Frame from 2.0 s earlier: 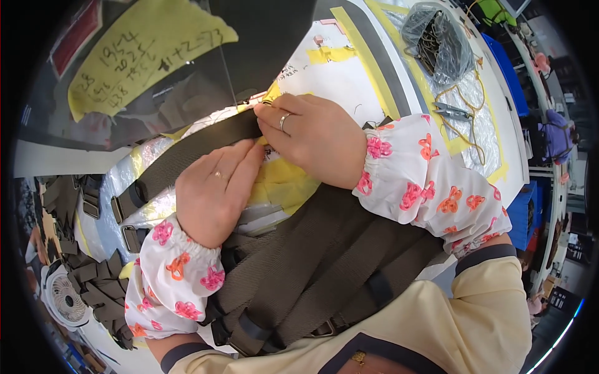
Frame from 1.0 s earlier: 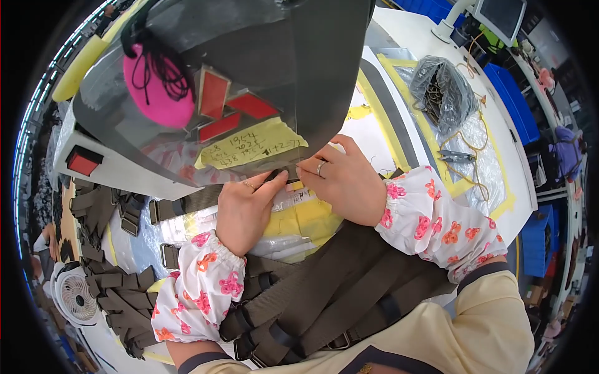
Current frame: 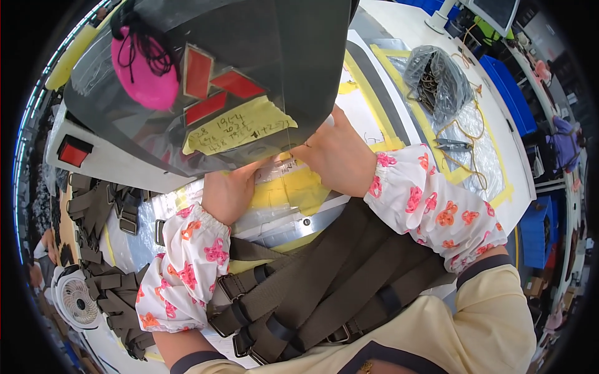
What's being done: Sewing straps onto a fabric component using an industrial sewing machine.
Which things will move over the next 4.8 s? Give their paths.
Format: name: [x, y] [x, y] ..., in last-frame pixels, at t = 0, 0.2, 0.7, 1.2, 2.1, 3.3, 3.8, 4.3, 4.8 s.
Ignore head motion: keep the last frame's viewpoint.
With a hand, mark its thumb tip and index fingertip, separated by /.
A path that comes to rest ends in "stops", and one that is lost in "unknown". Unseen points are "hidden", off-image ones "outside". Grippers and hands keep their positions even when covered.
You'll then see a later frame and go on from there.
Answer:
olive webbing strap with buckle: [199, 191] [199, 192] [199, 194] [199, 191] [160, 188] [151, 181] hidden hidden hidden
olive webbing strap with buckle: [316, 266] [316, 266] [316, 266] [316, 266] [316, 266] [316, 266] [284, 259] [258, 199] [261, 205]
left hand: [250, 166]/[264, 153] [249, 170]/[260, 157] [265, 187]/[276, 179] [266, 188]/[275, 180] [236, 180]/[241, 171] [182, 257]/[177, 257] [201, 313]/[194, 307] [202, 188]/[195, 163] [204, 199]/[205, 179]
right hand: [310, 155]/[303, 148] [312, 158]/[300, 148] [313, 178]/[305, 172] [313, 172]/[308, 166] [319, 156]/[303, 155] [309, 257]/[291, 230] [339, 257]/[332, 235] [314, 193]/[310, 163] [374, 130]/[377, 122]

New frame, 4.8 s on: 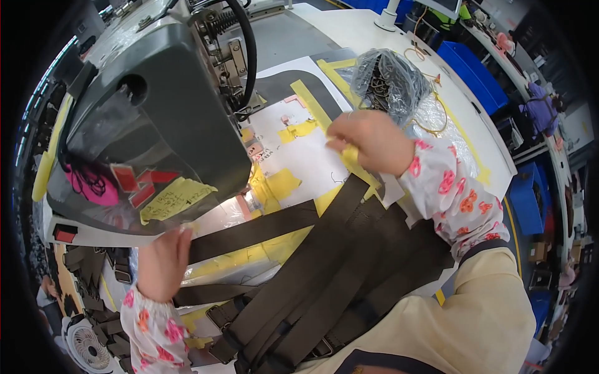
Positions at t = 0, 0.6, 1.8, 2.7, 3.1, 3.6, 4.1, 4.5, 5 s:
olive webbing strap with buckle: [239, 236] [222, 243] [210, 252] [213, 261] [205, 260] [206, 259] [236, 239] [220, 217] [216, 219]
metal snap hook: hidden hidden [268, 197] [274, 214] [277, 221] [272, 216] [309, 227] [285, 196] [278, 182]
left hand: [185, 237]/[183, 217] [290, 225]/[283, 213] [270, 217]/[259, 209] [263, 227]/[260, 207] [263, 220]/[258, 212] [262, 221]/[259, 213] [254, 220]/[249, 200] [243, 216]/[246, 201] [250, 224]/[253, 206]
right hand: [334, 146]/[336, 137] [385, 96]/[388, 91] [270, 208]/[273, 193] [269, 202]/[277, 220] [270, 207]/[278, 215] [270, 205]/[277, 207] [263, 195]/[261, 214] [267, 210]/[259, 179] [274, 196]/[258, 175]

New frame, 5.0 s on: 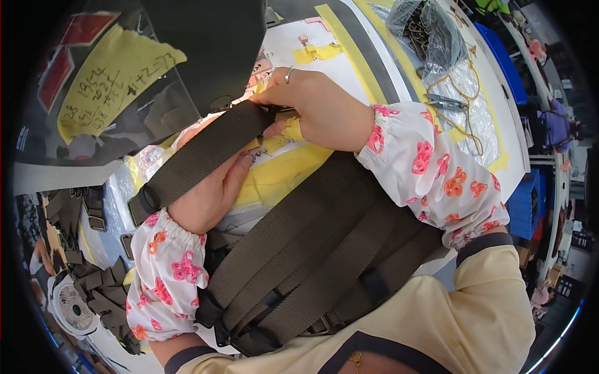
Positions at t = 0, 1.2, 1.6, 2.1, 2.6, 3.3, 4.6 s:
olive webbing strap with buckle: [201, 154] [161, 173] [154, 177] [153, 171] [152, 171] [150, 172] [115, 175]
left hand: [240, 160]/[246, 138] [235, 152]/[246, 132] [227, 153]/[238, 135] [222, 150]/[233, 134] [210, 137]/[218, 122] [222, 148]/[233, 130] [209, 134]/[225, 118]
right hand: [274, 129]/[257, 101] [284, 138]/[263, 126] [278, 138]/[277, 136] [280, 129]/[275, 127] [273, 112]/[268, 110] [275, 129]/[266, 120] [276, 105]/[265, 109]

